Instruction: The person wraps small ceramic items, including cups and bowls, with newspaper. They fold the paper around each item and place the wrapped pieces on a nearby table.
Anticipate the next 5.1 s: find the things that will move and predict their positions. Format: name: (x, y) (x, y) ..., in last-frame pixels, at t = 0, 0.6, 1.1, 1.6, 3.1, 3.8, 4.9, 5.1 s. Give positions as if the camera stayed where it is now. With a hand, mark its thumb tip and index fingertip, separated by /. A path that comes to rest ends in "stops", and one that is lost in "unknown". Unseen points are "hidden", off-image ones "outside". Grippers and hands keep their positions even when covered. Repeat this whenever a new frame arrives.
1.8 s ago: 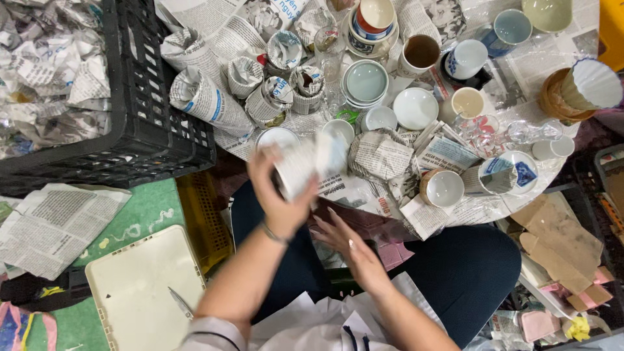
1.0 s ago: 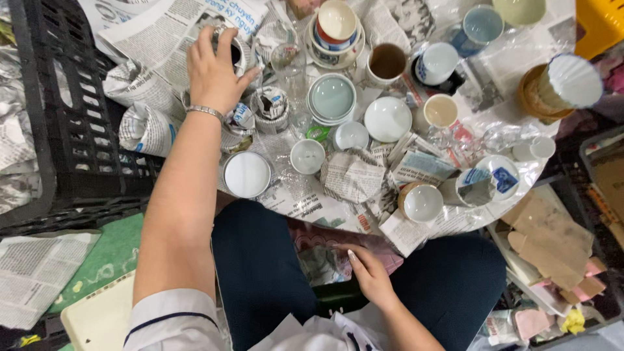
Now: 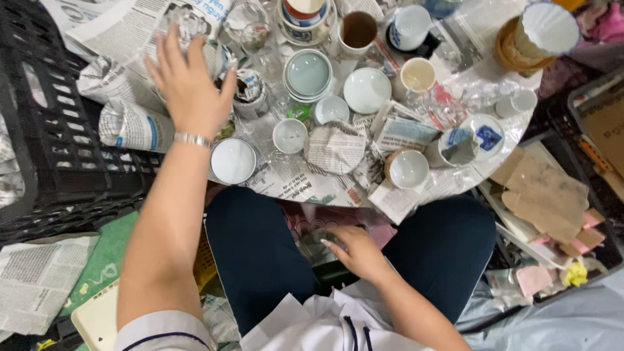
folded newspaper sheet: (393, 202) (393, 202) (393, 202) (393, 202) (367, 213) (361, 225) (347, 225) (347, 230)
left hand: (233, 74)/(202, 45) (284, 173)/(283, 164) (290, 174)/(291, 164) (287, 172)/(289, 163) (352, 224)/(351, 222) (357, 234)/(352, 213) (337, 212)/(338, 208) (344, 217)/(344, 208)
right hand: (329, 247)/(328, 232) outside unknown

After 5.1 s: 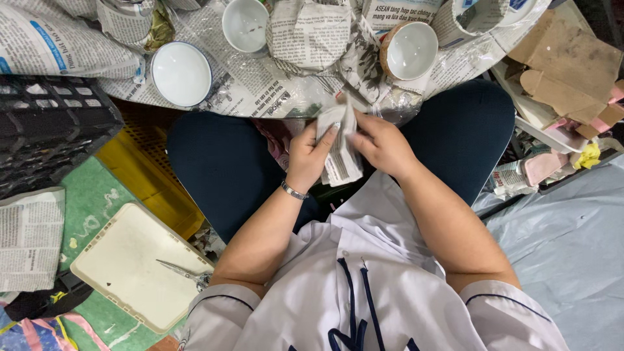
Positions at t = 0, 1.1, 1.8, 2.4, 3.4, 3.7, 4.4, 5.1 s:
folded newspaper sheet: (338, 144) (358, 109) (456, 160) (469, 170) (470, 162) (474, 151) (479, 165) (491, 158)
white bowl with blue rim: (181, 74) (181, 74) (181, 74) (181, 74) (181, 74) (181, 74) (187, 60) (367, 170)
left hand: (332, 130)/(333, 118) (315, 118)/(316, 109) (385, 173)/(399, 166) (481, 213)/(493, 175) (241, 82)/(188, 33) (259, 73)/(252, 33) (227, 82)/(175, 32) (355, 197)/(377, 180)
right hand: (347, 138)/(348, 102) (404, 102)/(392, 91) (514, 141)/(530, 109) (414, 265)/(423, 236) (438, 178)/(475, 148) (436, 178)/(471, 149) (436, 177)/(477, 146) (432, 182)/(467, 157)

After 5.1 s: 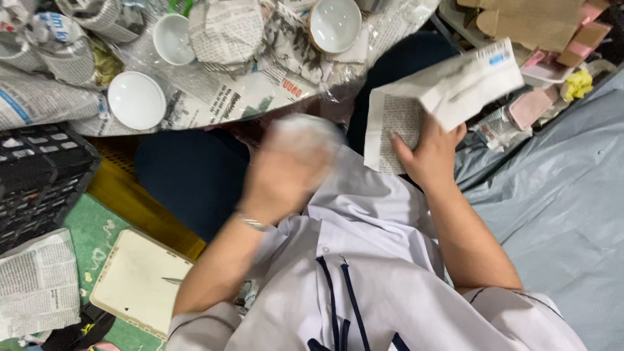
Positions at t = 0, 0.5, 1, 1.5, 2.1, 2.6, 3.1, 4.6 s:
folded newspaper sheet: (439, 100) (417, 123) (419, 130) (424, 118) (421, 143) (432, 143) (426, 144) (316, 119)
white bowl with blue rim: (304, 142) (425, 142) (426, 143) (422, 140) (198, 112) (139, 99) (130, 97) (133, 109)
left hand: (312, 172)/(325, 151) (415, 147)/(438, 128) (406, 153)/(438, 133) (409, 152)/(442, 140) (216, 143)/(217, 106) (174, 112)/(151, 87) (180, 103)/(137, 79) (256, 129)/(259, 121)
right hand: (396, 141)/(422, 107) (428, 180)/(456, 154) (440, 195)/(438, 186) (464, 152)/(473, 124) (445, 138)/(448, 128) (446, 130)/(443, 127) (435, 140)/(444, 129) (377, 93)/(378, 75)

